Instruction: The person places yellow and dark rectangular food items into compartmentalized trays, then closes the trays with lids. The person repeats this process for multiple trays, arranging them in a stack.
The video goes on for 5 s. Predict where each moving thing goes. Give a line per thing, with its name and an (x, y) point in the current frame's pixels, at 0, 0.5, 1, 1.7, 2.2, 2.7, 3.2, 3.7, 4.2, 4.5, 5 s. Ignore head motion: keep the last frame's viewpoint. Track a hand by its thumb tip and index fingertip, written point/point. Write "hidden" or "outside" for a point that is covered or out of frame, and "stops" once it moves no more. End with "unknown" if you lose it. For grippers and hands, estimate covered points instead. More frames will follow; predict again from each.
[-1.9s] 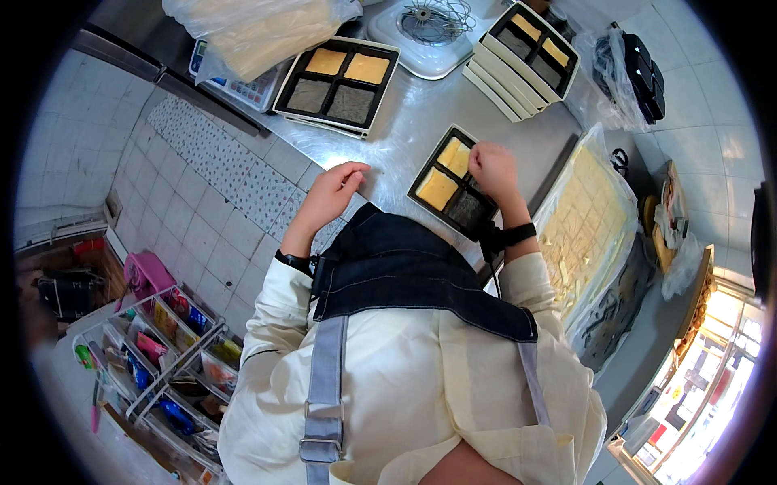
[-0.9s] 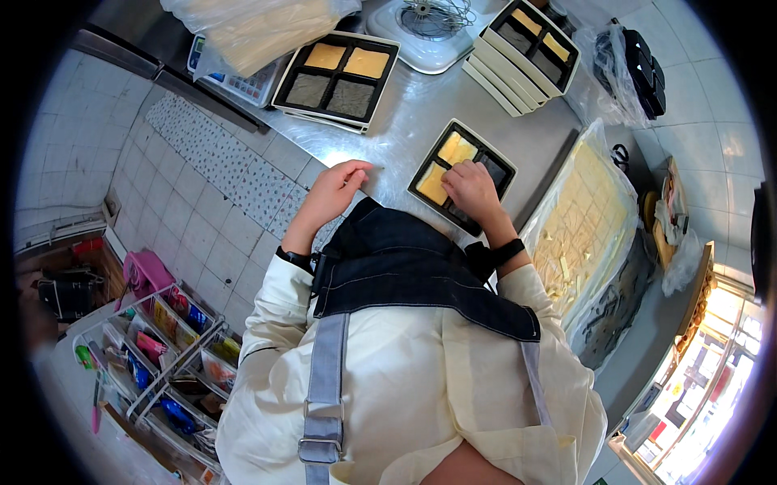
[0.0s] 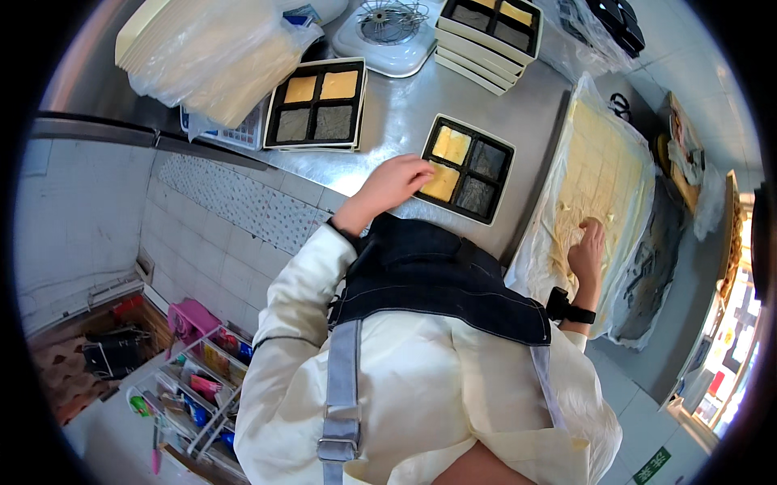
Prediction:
yellow-stained parchment sheet: (591, 200) (591, 200) (591, 200) (591, 200) (591, 200) (579, 216) (606, 241) (646, 222) (639, 274) (631, 297) (590, 219)
left hand: (429, 179)/(432, 172) (439, 183)/(441, 182) (451, 167)/(446, 166) (560, 264)/(580, 233) (523, 286)/(540, 278) (512, 287)/(525, 283) (554, 236)/(559, 236) (674, 216)/(678, 214) (628, 300)/(638, 297) (611, 292)/(621, 289) (571, 226)/(579, 190)
right hand: (575, 236)/(582, 226) (561, 279)/(565, 269) (567, 285)/(568, 279) (566, 285)/(599, 278) (560, 332)/(584, 332) (584, 321)/(597, 323) (642, 318)/(642, 318) (702, 276)/(699, 275) (679, 336)/(677, 333) (671, 356)/(668, 352) (624, 277)/(634, 260)

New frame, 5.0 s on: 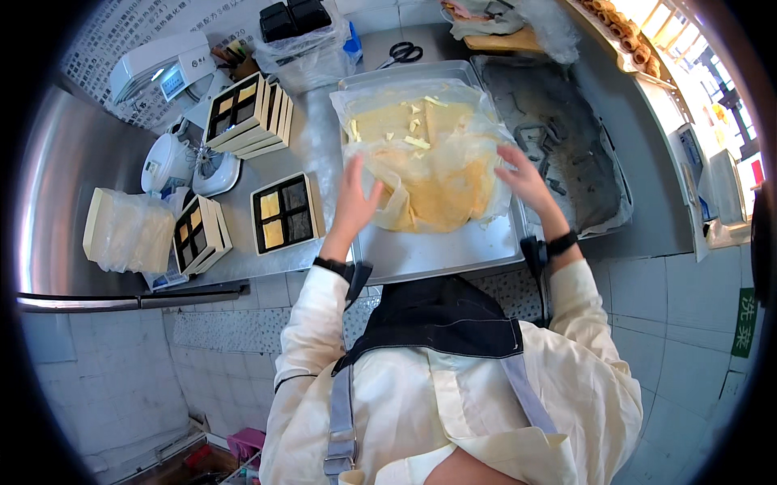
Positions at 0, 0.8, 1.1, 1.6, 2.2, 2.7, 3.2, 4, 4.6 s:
yellow-stained parchment sheet: (425, 160) (430, 193) (422, 168) stops
left hand: (382, 186)/(360, 156) (362, 230)/(364, 229) (385, 162)/(364, 140) (374, 243)/(371, 232) (443, 222)/(447, 195) (532, 242)/(536, 214) (415, 198)/(409, 184) (368, 275)/(374, 262) (395, 232)/(394, 225)
right hand: (495, 172)/(499, 147) (522, 213)/(515, 212) (479, 149)/(485, 130) (552, 237)/(561, 218) (553, 181)/(555, 179) (559, 245)/(556, 233) (585, 175)/(579, 164) (544, 216)/(546, 218) (556, 237)/(552, 223)

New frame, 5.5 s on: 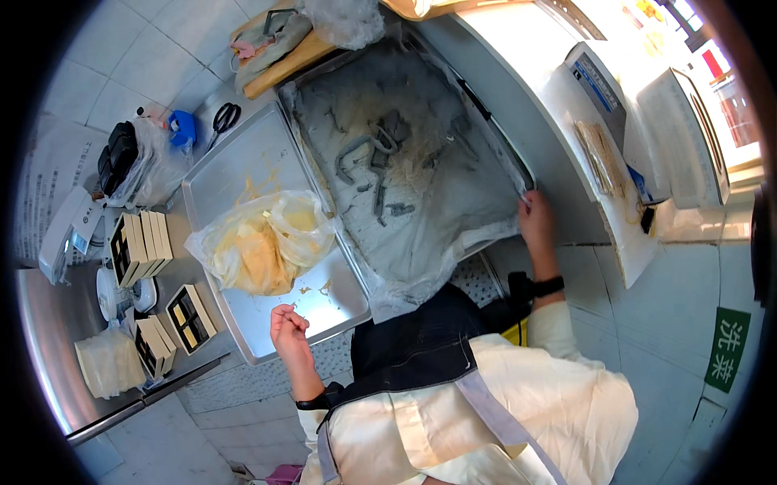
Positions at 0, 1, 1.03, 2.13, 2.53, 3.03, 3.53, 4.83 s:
plastic-wrapped bundle of yellow cake scraps: hidden hidden hidden hidden (113, 364) (113, 364) (135, 325) (122, 423)
left hand: (292, 319)/(288, 308) (264, 409)/(244, 397) (266, 414)/(248, 404) (217, 470)/(213, 466) (151, 403)/(142, 397) (118, 362)/(112, 357) (129, 313)/(119, 295) (120, 420)/(114, 400)
right hand: (520, 202)/(526, 196) (252, 408)/(254, 422) (256, 415)/(258, 425) (161, 385)/(154, 384) (124, 355)/(119, 330) (126, 364)/(117, 349) (154, 396)/(150, 391) (128, 421)/(119, 408)

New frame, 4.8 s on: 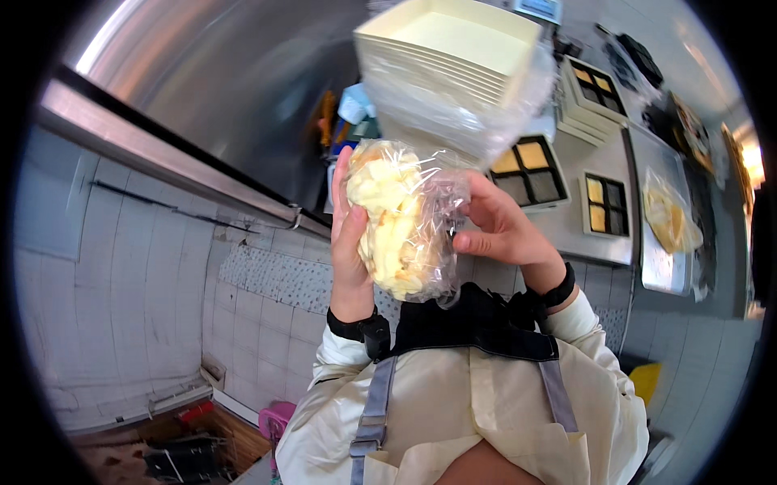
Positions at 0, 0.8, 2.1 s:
plastic-wrapped bundle of yellow cake scraps: (398, 218) (682, 390) (718, 309)
left hand: (362, 204)/(352, 151) (667, 365)/(661, 358) (709, 285)/(707, 283)
right hand: (457, 232)/(438, 179) (683, 357)/(676, 362) (715, 312)/(721, 297)

